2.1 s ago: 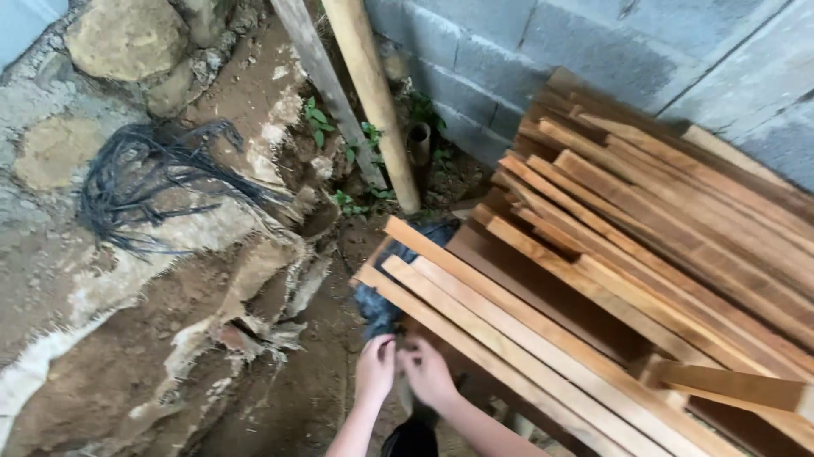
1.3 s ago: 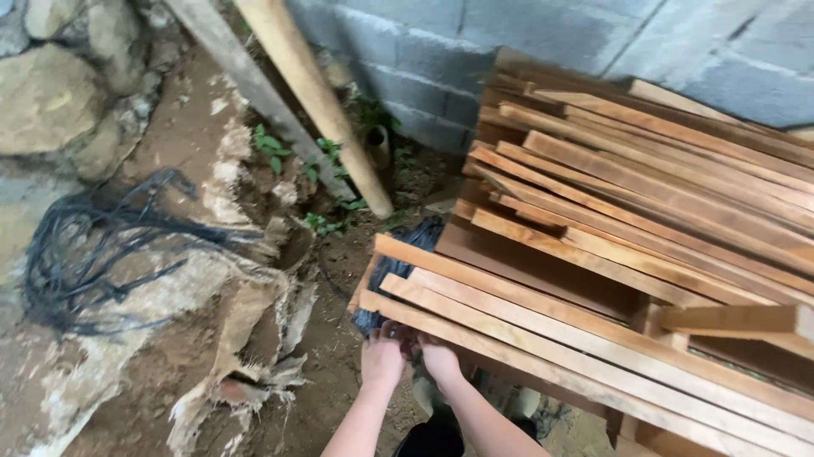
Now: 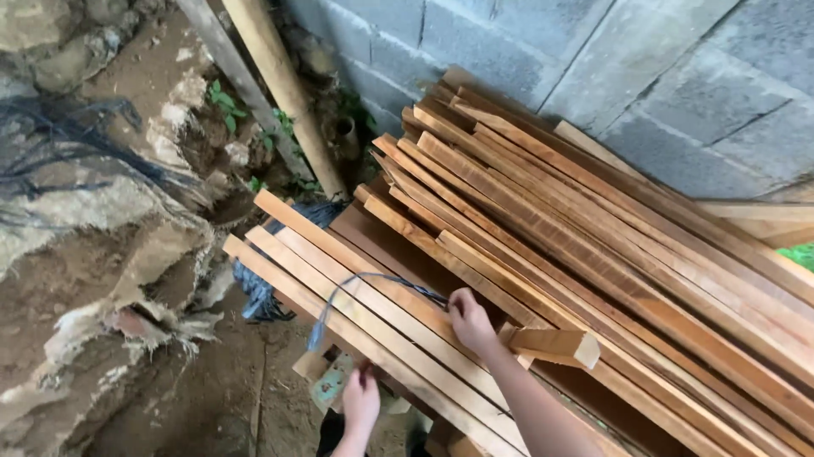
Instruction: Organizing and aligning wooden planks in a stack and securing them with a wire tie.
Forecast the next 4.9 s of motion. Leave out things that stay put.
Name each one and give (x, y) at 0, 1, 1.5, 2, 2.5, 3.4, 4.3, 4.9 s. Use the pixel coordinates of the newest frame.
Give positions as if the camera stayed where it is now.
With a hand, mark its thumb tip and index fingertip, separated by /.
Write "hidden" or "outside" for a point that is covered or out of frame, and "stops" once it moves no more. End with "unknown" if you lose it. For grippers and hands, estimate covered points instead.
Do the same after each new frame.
black plastic tie strip: (388, 278) (437, 364) (447, 380) (461, 371) (454, 297) (472, 330) (460, 336) (463, 339)
left hand: (370, 373)/(369, 368) (377, 390)/(400, 385) (402, 411)/(410, 422) (446, 390)/(442, 423) (518, 295)/(499, 314) (466, 326)/(455, 333) (478, 330)/(471, 337) (478, 332)/(473, 329)
right hand: (453, 309)/(450, 303) (449, 311)/(461, 316) (475, 330)/(475, 332) (480, 336)/(475, 332) (473, 332)/(467, 325) (480, 313)/(472, 329) (472, 326)/(467, 315) (476, 340)/(471, 335)

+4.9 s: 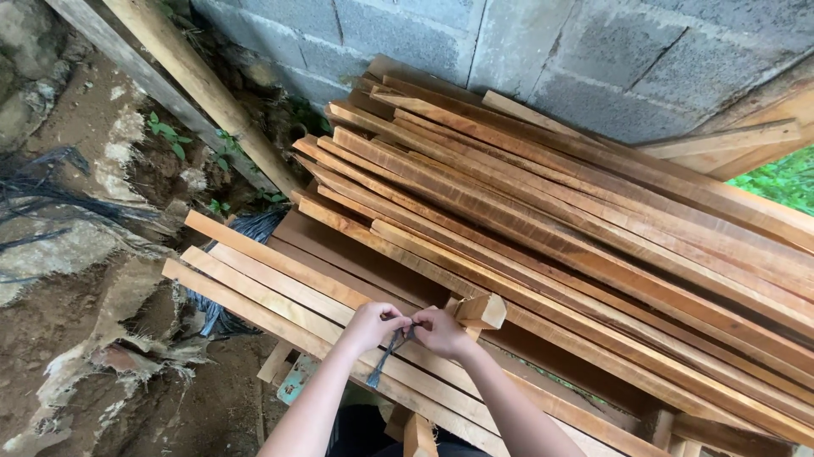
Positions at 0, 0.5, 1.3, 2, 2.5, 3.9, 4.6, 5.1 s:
black plastic tie strip: (399, 336) (403, 322) (416, 315) (405, 319) (405, 320) (410, 320) (410, 330) (411, 327)
left hand: (408, 327)/(405, 325) (409, 313)/(404, 322) (405, 326)/(403, 352) (395, 334)/(386, 359) (395, 336)/(388, 359) (408, 332)/(405, 354) (387, 342)/(387, 362) (416, 290)/(413, 291)
right hand: (416, 334)/(412, 330) (412, 318)/(407, 318) (428, 291)/(418, 301) (418, 291)/(409, 296) (413, 297)/(406, 302) (416, 302)/(408, 309) (421, 294)/(413, 304) (409, 307)/(414, 318)

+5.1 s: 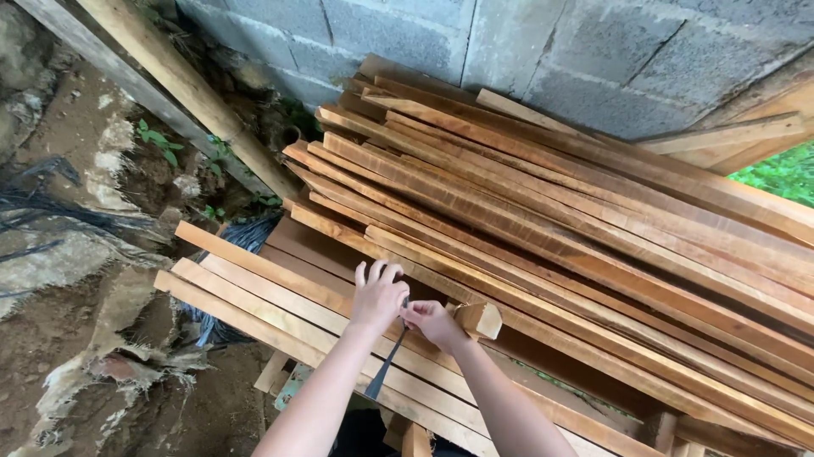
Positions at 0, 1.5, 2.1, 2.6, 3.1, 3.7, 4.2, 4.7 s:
black plastic tie strip: (402, 333) (406, 328) (405, 328) (406, 327) (405, 344) (405, 325) (410, 311) (411, 309)
left hand: (406, 295)/(404, 296) (404, 317)/(404, 318) (404, 315)/(403, 316) (406, 315)/(405, 319) (396, 312)/(391, 316) (406, 303)/(402, 302) (411, 312)/(408, 312) (408, 315)/(403, 315)
right hand: (400, 312)/(405, 323) (406, 318)/(409, 308) (416, 322)/(412, 329) (412, 325)/(412, 317) (415, 351)/(419, 355) (412, 299)/(407, 306) (415, 283)/(408, 291) (420, 279)/(415, 288)

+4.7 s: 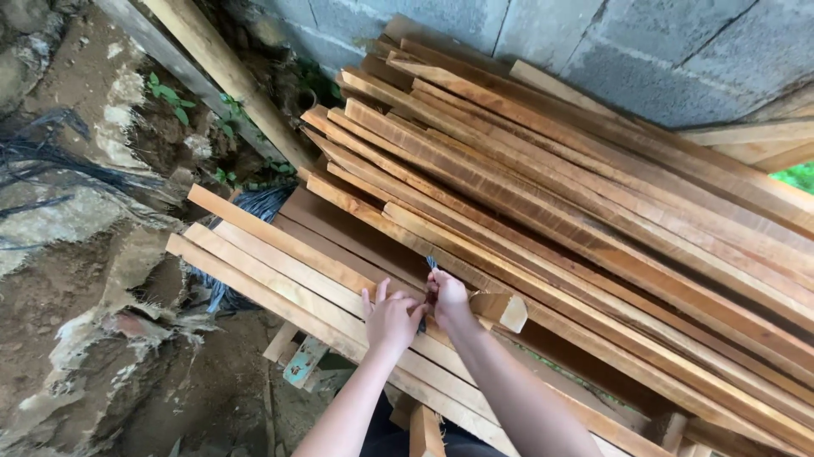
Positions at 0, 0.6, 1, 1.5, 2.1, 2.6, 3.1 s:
black plastic tie strip: (427, 301) (422, 308) (415, 313) (426, 290) (427, 289) (418, 311) (418, 311)
left hand: (425, 308)/(419, 308) (429, 303)/(422, 305) (426, 293)/(419, 296) (424, 305)/(423, 302) (424, 307)/(420, 305) (367, 338)/(357, 346) (370, 339)/(362, 340)
right hand: (438, 268)/(432, 277) (440, 318)/(429, 310) (421, 302)/(420, 297) (429, 274)/(421, 283) (430, 273)/(425, 286) (393, 329)/(419, 330) (394, 330)/(404, 320)

